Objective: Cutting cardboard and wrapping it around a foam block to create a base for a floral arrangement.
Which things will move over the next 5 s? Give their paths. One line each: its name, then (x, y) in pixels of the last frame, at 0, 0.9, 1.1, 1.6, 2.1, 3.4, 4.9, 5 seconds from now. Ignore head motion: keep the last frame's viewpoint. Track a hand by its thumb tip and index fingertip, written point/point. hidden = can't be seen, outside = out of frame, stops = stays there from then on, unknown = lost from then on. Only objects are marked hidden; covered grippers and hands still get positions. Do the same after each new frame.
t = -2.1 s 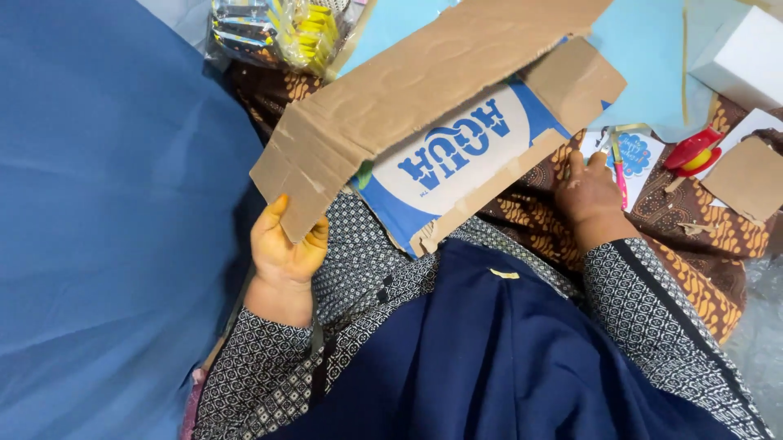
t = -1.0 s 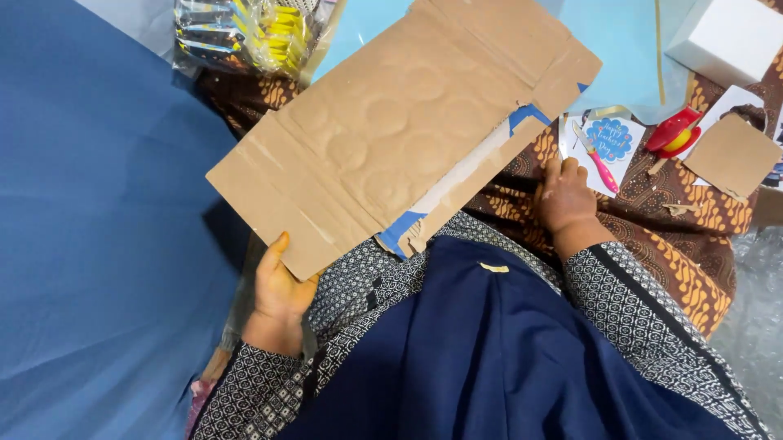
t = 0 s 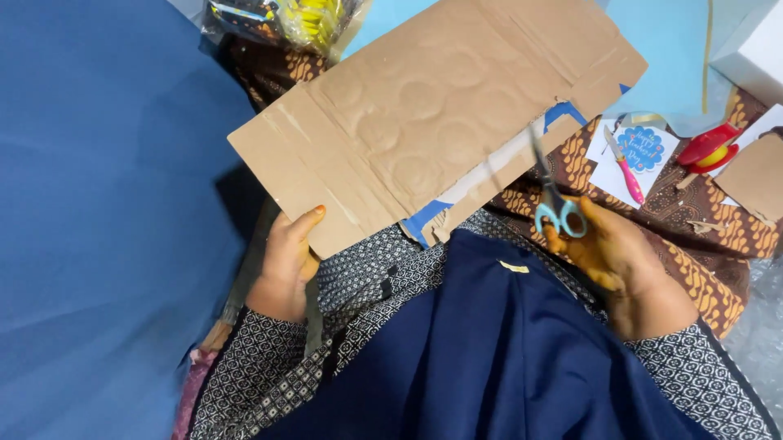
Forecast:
scissors with light blue handles: (551, 193) (438, 225) (436, 220) (427, 244) (416, 246) (409, 236) (399, 219) (398, 218)
left hand: (317, 214)/(318, 197) (326, 203)/(315, 194) (332, 207)/(328, 203) (334, 212)/(329, 203) (335, 214)/(331, 204) (341, 224)/(338, 212) (334, 223)/(329, 210) (336, 224)/(331, 212)
right hand: (584, 195)/(546, 210) (465, 247)/(444, 224) (464, 226)/(443, 238) (467, 249)/(443, 264) (439, 258)/(429, 266) (430, 260)/(427, 256) (425, 215)/(417, 235) (420, 215)/(418, 232)

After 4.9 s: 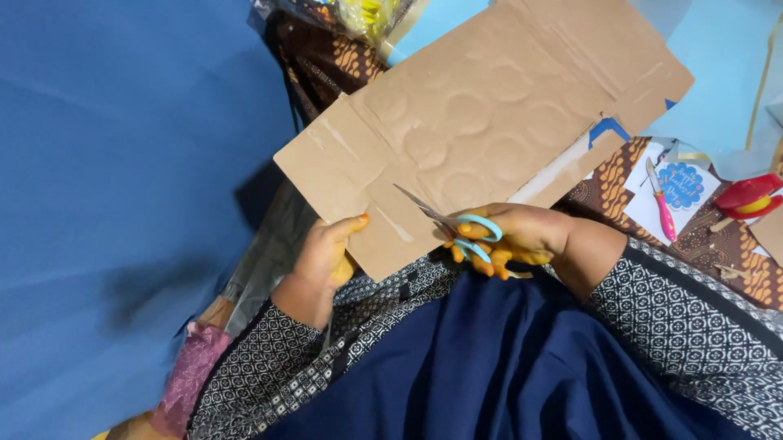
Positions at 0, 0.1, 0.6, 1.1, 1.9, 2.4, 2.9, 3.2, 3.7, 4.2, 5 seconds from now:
flattened AQUA cardboard box: (489, 120) (492, 121) (489, 122) (490, 122) (483, 127) (487, 124) (488, 123) (486, 121) (481, 118) (483, 114) (512, 100)
scissors with light blue handles: (448, 224) (446, 222) (441, 226) (435, 223) (421, 215) (419, 207) (404, 196) (400, 199) (384, 196) (375, 187) (373, 170)
left hand: (365, 219)/(361, 205) (367, 220)/(362, 207) (368, 224)/(367, 208) (363, 216)/(358, 201) (337, 204)/(330, 193) (332, 212)/(329, 197) (335, 209)/(333, 193) (332, 210)/(334, 193) (328, 215)/(329, 198) (329, 209)/(336, 201) (321, 210)/(323, 191)
right hand: (465, 224)/(450, 244) (460, 224)/(451, 241) (445, 238)/(444, 245) (436, 243)/(440, 242) (427, 232)/(433, 238) (427, 215)/(433, 222) (410, 207)/(416, 213) (408, 217)/(411, 216) (386, 213)/(397, 213) (378, 214)/(389, 208) (376, 200)/(385, 187)

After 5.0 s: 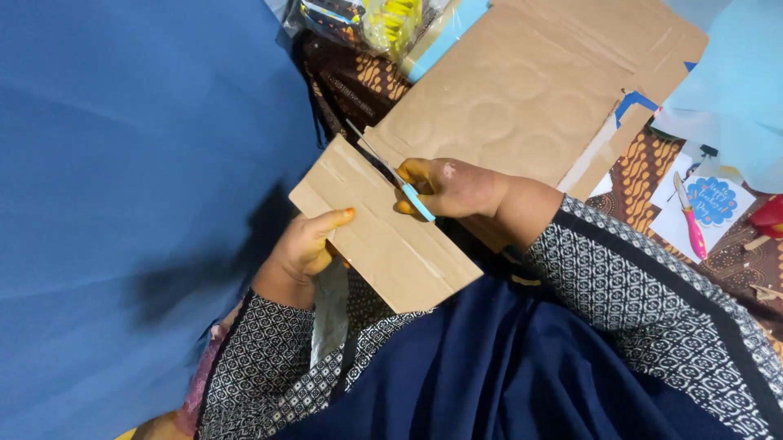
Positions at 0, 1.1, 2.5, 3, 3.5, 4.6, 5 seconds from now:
flattened AQUA cardboard box: (532, 104) (532, 104) hidden hidden outside outside outside
rectangular cardboard strip: (384, 226) (449, 112) (530, 193) (541, 184) (549, 176) (640, 213) (649, 184)
scissors with light blue handles: (398, 178) (633, 170) (679, 213) stops
left hand: (344, 216)/(346, 197) (395, 86)/(409, 89) (496, 185)/(500, 154) (515, 176)/(515, 154) (534, 157)/(525, 149) (640, 185)/(620, 189) (605, 200)/(600, 205)
right hand: (399, 206)/(408, 193) (631, 195)/(637, 189) unknown

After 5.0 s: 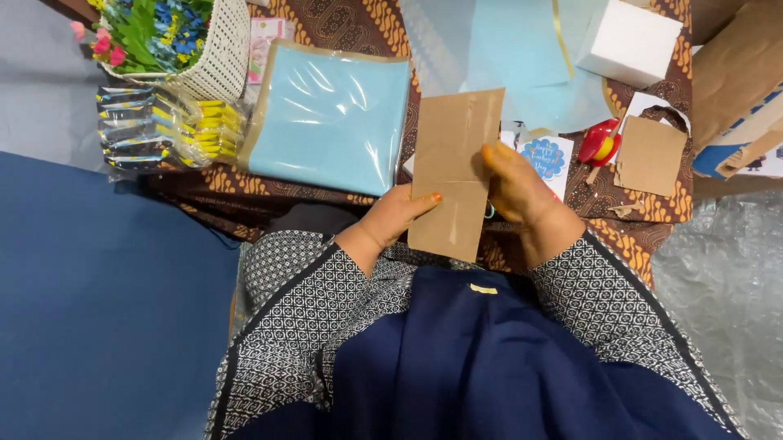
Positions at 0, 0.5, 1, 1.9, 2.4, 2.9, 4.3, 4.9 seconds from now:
rectangular cardboard strip: (454, 174) (471, 137) (418, 123) (444, 125) (435, 143) (438, 180) (424, 230) (417, 258)
small white foam block: (410, 165) (410, 165) (410, 165) (420, 155) (409, 166) (427, 185) (438, 194) (437, 217)
left hand: (436, 198)/(438, 202) (413, 178)/(420, 169) (343, 152)/(346, 142) (393, 171)/(402, 156) (387, 169)/(387, 153) (405, 182)/(405, 164) (417, 214)/(409, 155) (411, 237)/(407, 190)
right hand: (472, 151)/(475, 157) (487, 136)/(484, 145) (486, 148)/(485, 131) (420, 191)/(431, 142) (422, 198)/(415, 160) (428, 214)/(431, 179) (448, 215)/(452, 148) (461, 239)/(455, 190)

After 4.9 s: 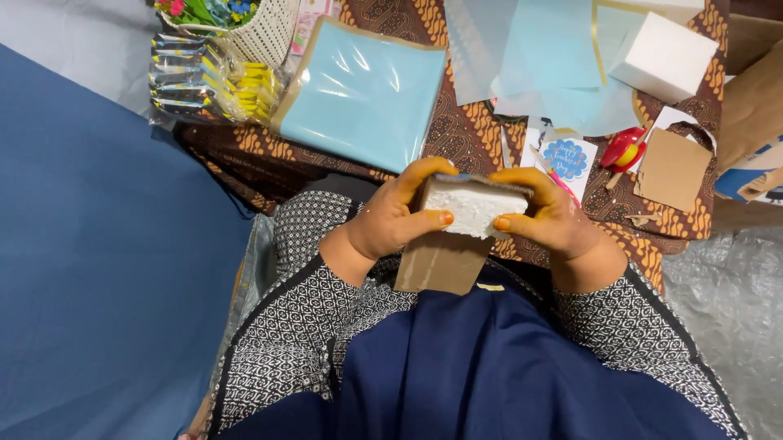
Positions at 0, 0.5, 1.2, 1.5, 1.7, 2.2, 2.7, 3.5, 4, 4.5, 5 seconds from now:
rectangular cardboard strip: (450, 244) (451, 248) (464, 249) (468, 250) (470, 250) (470, 254) (464, 251) (456, 233) (453, 220) (451, 208) (463, 209)
small white foam block: (475, 207) (473, 224) (477, 219) (477, 222) (477, 222) (482, 232) (484, 231) (474, 198) (467, 177) (453, 164) (469, 186)
left hand: (449, 221)/(453, 172) (452, 222)/(465, 197) (444, 210)/(476, 180) (462, 196)/(482, 179) (460, 206)/(488, 184) (465, 217)/(496, 197) (462, 214)/(492, 177) (459, 197)/(458, 152) (451, 174)/(448, 144) (437, 172)/(428, 141) (453, 194)/(448, 162)
right hand: (495, 232)/(495, 182) (495, 233)/(481, 205) (510, 223)/(497, 202) (509, 222)/(496, 202) (508, 224)/(496, 204) (514, 233)/(501, 214) (498, 211)/(494, 186) (485, 212)/(472, 164) (484, 181)/(478, 157) (479, 222)/(462, 204) (491, 221)/(484, 195)

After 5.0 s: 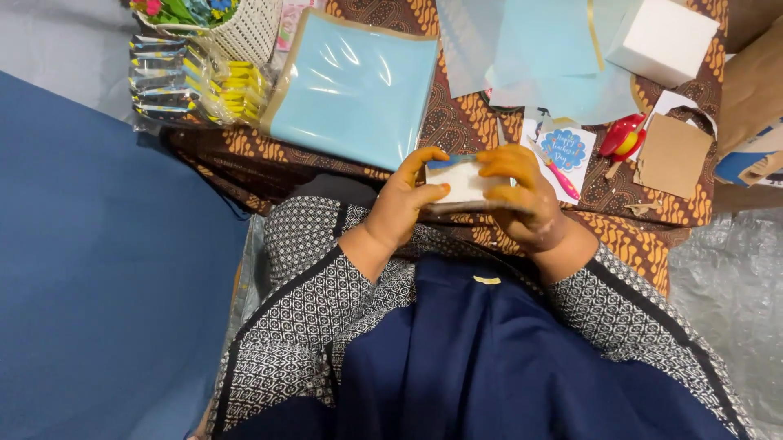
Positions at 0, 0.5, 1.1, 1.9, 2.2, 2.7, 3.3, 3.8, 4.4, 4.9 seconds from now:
rectangular cardboard strip: (459, 207) (458, 230) (452, 229) (455, 219) (453, 170) (469, 166) (462, 166) (467, 174) (394, 158) (399, 158)
small white foam block: (464, 182) (461, 182) (455, 199) (463, 152) (465, 139) (475, 140) hidden hidden (447, 142) (454, 146)
left hand: (448, 190)/(442, 158) (442, 195)/(441, 160) (433, 205)/(438, 160) (463, 182)/(458, 153) (437, 143)/(429, 123) (454, 200)/(460, 190) (458, 185)/(456, 179) (460, 162)/(466, 122) (442, 161)/(458, 148) (456, 159)/(465, 148)
right hand: (487, 218)/(479, 192) (484, 201)/(481, 149) (467, 213)/(467, 172) (464, 204)/(454, 163) (475, 157)/(481, 121) (481, 149)/(491, 124) (479, 153)/(488, 136) (483, 155)/(493, 128) (449, 155)/(465, 149) (461, 164)/(478, 150)

